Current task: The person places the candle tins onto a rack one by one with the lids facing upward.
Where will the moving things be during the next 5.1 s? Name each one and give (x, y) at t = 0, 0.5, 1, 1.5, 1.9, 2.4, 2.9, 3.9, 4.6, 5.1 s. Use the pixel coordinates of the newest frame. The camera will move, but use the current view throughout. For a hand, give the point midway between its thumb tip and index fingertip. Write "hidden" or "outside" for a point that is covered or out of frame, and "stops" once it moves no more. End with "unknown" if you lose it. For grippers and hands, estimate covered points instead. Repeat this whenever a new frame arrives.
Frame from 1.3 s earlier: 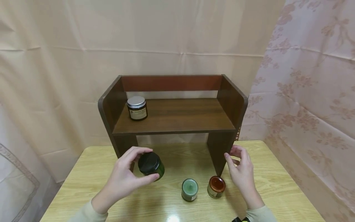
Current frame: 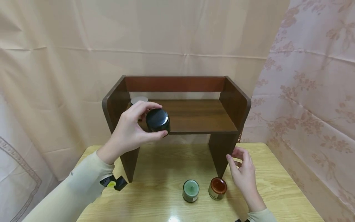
dark green jar candle with black lid: (158, 121) (159, 107) (163, 103) (162, 102) (163, 103) (164, 106) stops
left hand: (164, 122) (165, 106) (167, 101) (168, 98) (168, 100) (169, 103) (169, 104) (168, 102) (164, 100) (157, 107)

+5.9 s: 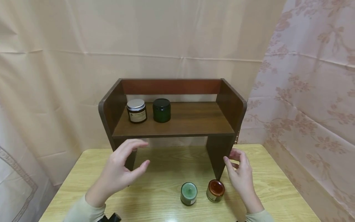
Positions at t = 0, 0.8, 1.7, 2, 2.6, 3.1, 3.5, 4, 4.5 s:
left hand: (148, 152) (114, 158) (120, 161) stops
right hand: (228, 154) (229, 154) (229, 161) (228, 172) (217, 184) (214, 187) (214, 188) stops

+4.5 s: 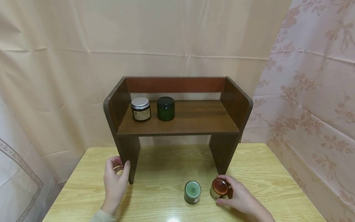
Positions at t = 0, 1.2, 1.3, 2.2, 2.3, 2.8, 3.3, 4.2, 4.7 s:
amber jar candle with silver lid: (219, 189) (219, 188) (219, 187) (216, 177) (216, 177) (216, 179) (215, 179) (219, 176) (220, 175)
right hand: (217, 189) (216, 190) (217, 189) (213, 180) (213, 179) (213, 181) (213, 180) (218, 178) (219, 176)

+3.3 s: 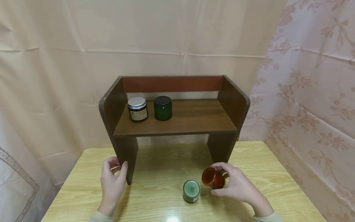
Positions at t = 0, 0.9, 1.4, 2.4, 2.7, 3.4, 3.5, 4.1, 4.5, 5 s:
amber jar candle with silver lid: (213, 178) (218, 175) (218, 174) (221, 169) (221, 165) (220, 155) (221, 152) (215, 134) (207, 120) (197, 110)
right hand: (211, 179) (216, 177) (217, 175) (219, 168) (220, 165) (218, 154) (219, 151) (213, 132) (205, 117) (194, 107)

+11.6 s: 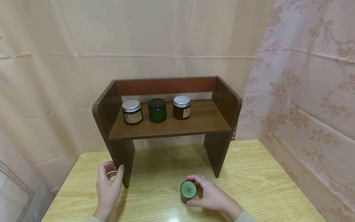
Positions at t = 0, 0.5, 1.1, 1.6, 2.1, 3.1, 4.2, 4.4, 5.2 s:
light green jar candle: (188, 192) (188, 191) (188, 191) (188, 191) (188, 191) (189, 192) (194, 184) (195, 184) (198, 174)
right hand: (186, 190) (186, 190) (186, 192) (186, 193) (186, 194) (186, 195) (192, 187) (193, 186) (196, 176)

